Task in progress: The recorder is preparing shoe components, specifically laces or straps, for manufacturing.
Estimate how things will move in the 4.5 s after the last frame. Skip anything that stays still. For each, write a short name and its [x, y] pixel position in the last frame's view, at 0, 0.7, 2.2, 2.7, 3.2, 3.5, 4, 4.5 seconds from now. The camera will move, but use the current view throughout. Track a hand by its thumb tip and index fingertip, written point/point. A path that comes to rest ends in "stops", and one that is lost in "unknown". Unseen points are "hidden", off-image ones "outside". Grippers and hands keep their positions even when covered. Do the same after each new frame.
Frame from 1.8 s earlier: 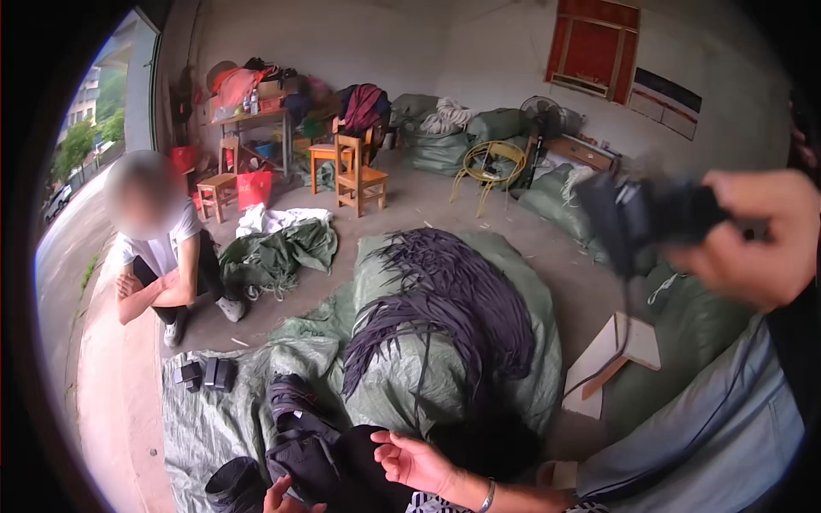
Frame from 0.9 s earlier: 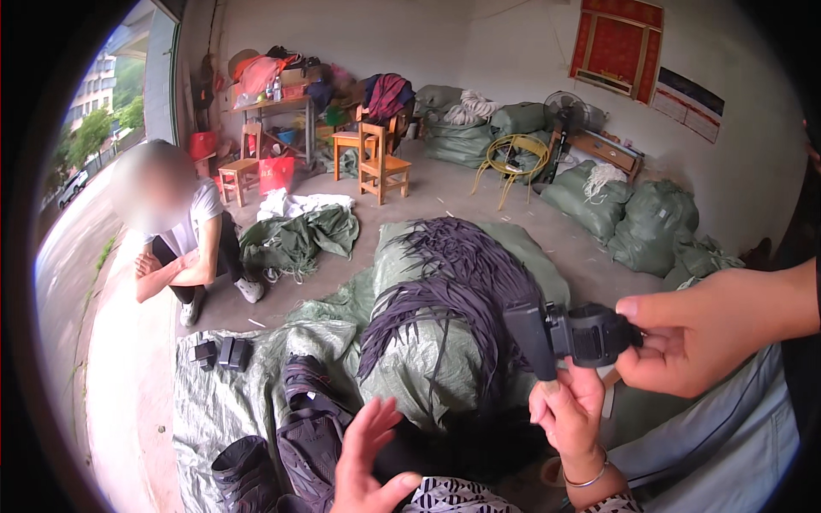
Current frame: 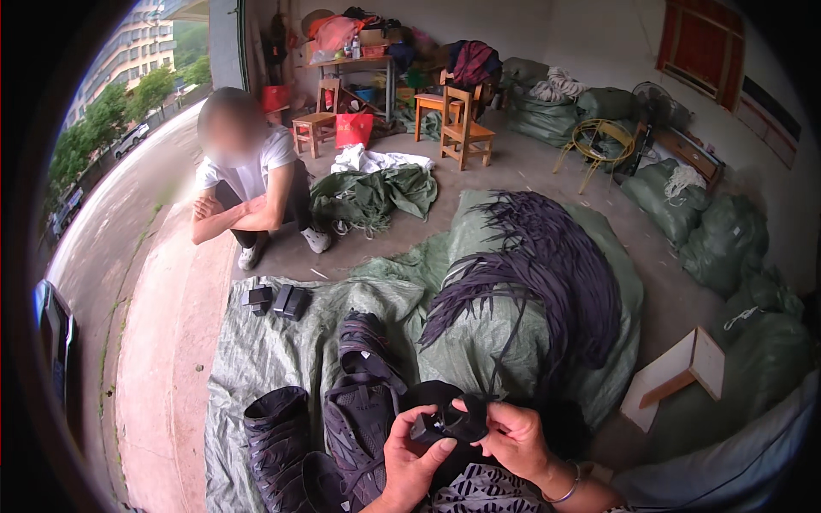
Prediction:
black wrist camera with strap and cable: [449, 423] [457, 433] [461, 451] [477, 464] [474, 457] [454, 454] stops
left hand: [456, 442]/[432, 411] [461, 448]/[452, 418] [437, 458]/[425, 437] [459, 470]/[454, 462] [470, 472]/[463, 453] [459, 463]/[435, 457] [454, 462]/[431, 451] [448, 462]/[426, 451]
right hand: [470, 431]/[459, 405] [458, 457]/[463, 444] [517, 439]/[513, 443] [530, 438]/[522, 442] [514, 416]/[507, 429] [497, 442]/[491, 446] [463, 446]/[457, 441] [456, 467]/[444, 436]

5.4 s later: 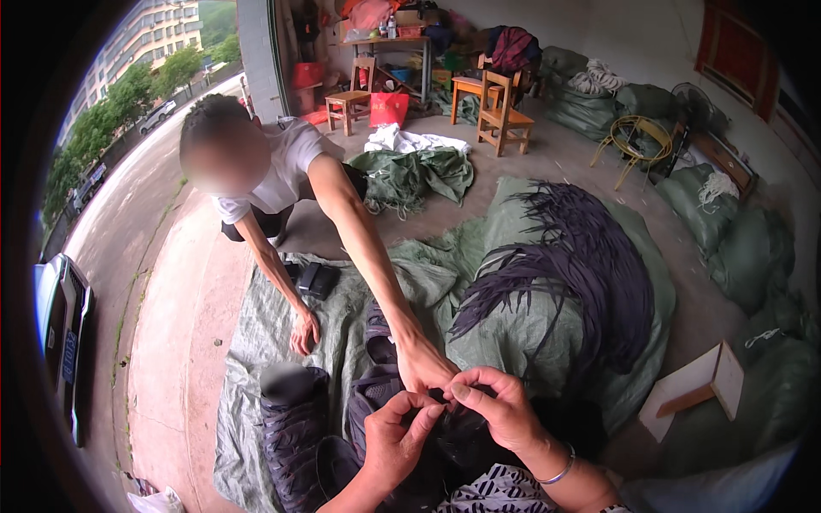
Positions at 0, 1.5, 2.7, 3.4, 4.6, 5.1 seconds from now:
left hand: [438, 407]/[434, 410] [392, 398]/[380, 375] [385, 391]/[364, 365] [404, 395]/[394, 373] [408, 395]/[399, 377] [404, 391]/[393, 368]
right hand: [455, 392]/[451, 390] [488, 334]/[473, 334] [449, 367]/[436, 371] [442, 372]/[431, 375] [442, 373]/[431, 375] [450, 313]/[435, 319]

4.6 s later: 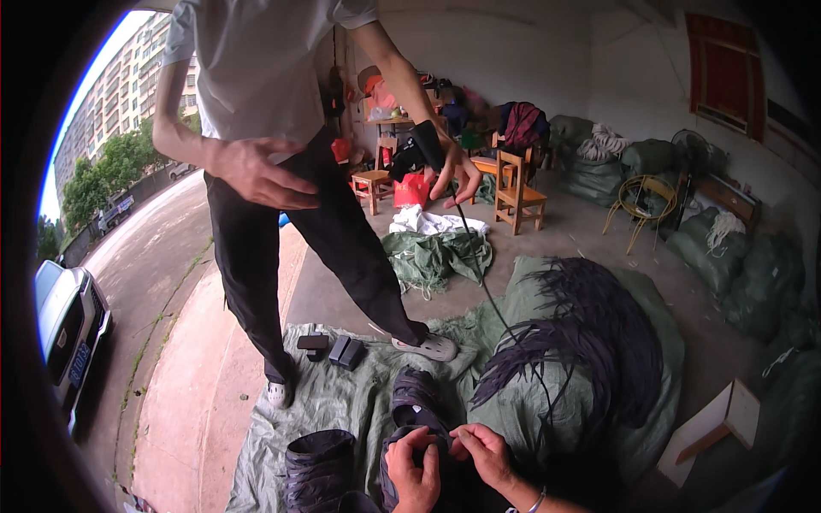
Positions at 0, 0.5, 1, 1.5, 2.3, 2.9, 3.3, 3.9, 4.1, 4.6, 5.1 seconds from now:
black wrist camera with strap and cable: [417, 151] [417, 151] [417, 151] [417, 151] [417, 151] [417, 151] [417, 151] [417, 151] [417, 151] [427, 223] [438, 300]
left hand: [433, 448]/[426, 433] [430, 444]/[421, 426] [434, 442]/[427, 428] [434, 444]/[429, 431] [435, 445]/[429, 432] [435, 446]/[431, 434] [440, 446]/[438, 438] [445, 448]/[445, 440] [444, 449]/[445, 443] [447, 449]/[448, 442] [450, 453]/[450, 450]
right hand: [463, 432]/[454, 434] [470, 381]/[458, 386] [477, 295]/[462, 297] [457, 290]/[443, 289] [441, 282]/[430, 283] [431, 294]/[421, 289] [382, 301]/[394, 258] [372, 252]/[388, 230] [373, 239]/[379, 231] [403, 245]/[385, 257] [422, 247]/[410, 257]

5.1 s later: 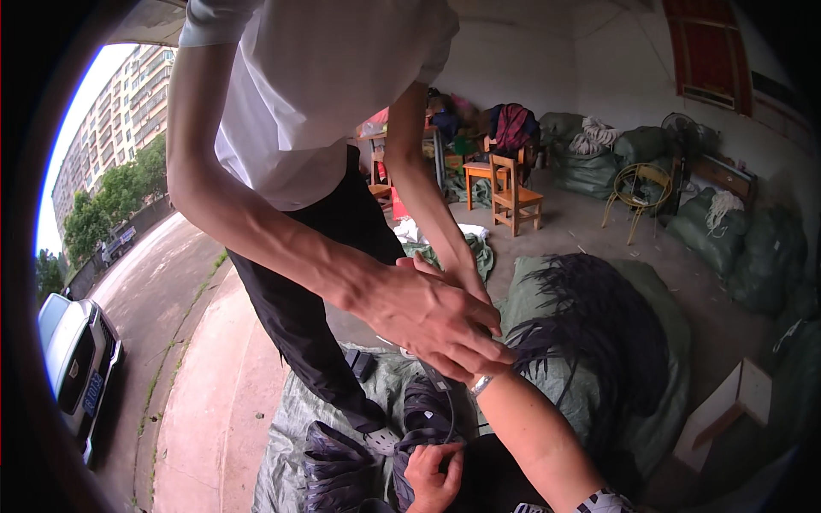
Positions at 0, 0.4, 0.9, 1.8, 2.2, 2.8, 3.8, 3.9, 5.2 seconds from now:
black wrist camera with strap and cable: [428, 352] [437, 364] [440, 365] [461, 368] [464, 371] [471, 386] [508, 380] [510, 378] [518, 375]
right hand: [414, 259]/[404, 269] [406, 269]/[394, 275] [405, 280]/[394, 281] [425, 279]/[416, 279] [425, 285]/[416, 284] [424, 292]/[415, 297] [422, 327]/[419, 330] [425, 329]/[422, 333] [444, 371]/[446, 365]

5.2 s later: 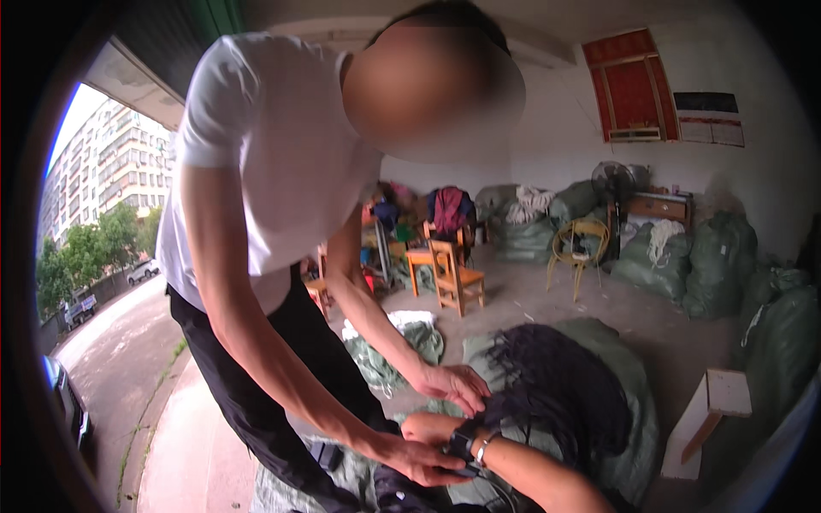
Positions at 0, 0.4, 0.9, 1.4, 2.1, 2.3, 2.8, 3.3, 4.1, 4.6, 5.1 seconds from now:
black wrist camera with strap and cable: [463, 448] [464, 443] [462, 444] [462, 444] [466, 448] [465, 447] [464, 455] [457, 487] [470, 510] outside outside
left hand: outside outside outside outside outside outside outside [432, 489]/[425, 475] outside/[459, 490] outside/[459, 506] [449, 503]/[444, 507]
right hand: [407, 450]/[408, 445] [415, 442]/[417, 437] [411, 444]/[415, 440] [410, 447]/[411, 443] [419, 452]/[420, 447] [404, 452]/[407, 448] [426, 453]/[425, 450] [407, 500]/[400, 493] outside outside outside

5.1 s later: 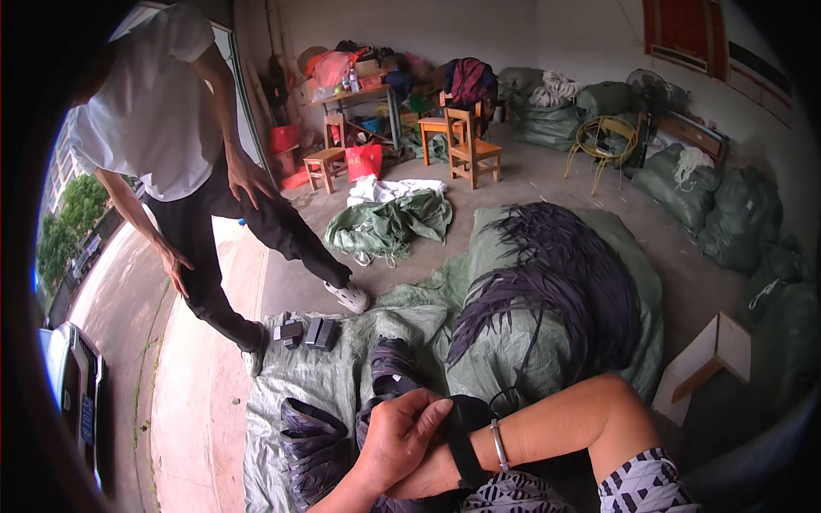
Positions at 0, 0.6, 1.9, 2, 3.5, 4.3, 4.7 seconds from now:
black wrist camera with strap and cable: [462, 449] [476, 471] [482, 475] [481, 476] [487, 442] [480, 412] [594, 379]
left hand: [449, 406]/[442, 410] [450, 433]/[451, 433] [472, 455]/[477, 450] [469, 452]/[474, 445] [438, 431]/[461, 416] [414, 412]/[461, 388] [268, 465]/[282, 445]
right hand: [398, 482]/[393, 481] [418, 497]/[417, 491] outside outside [351, 377]/[358, 406] [385, 350]/[391, 363] [510, 330]/[507, 340]

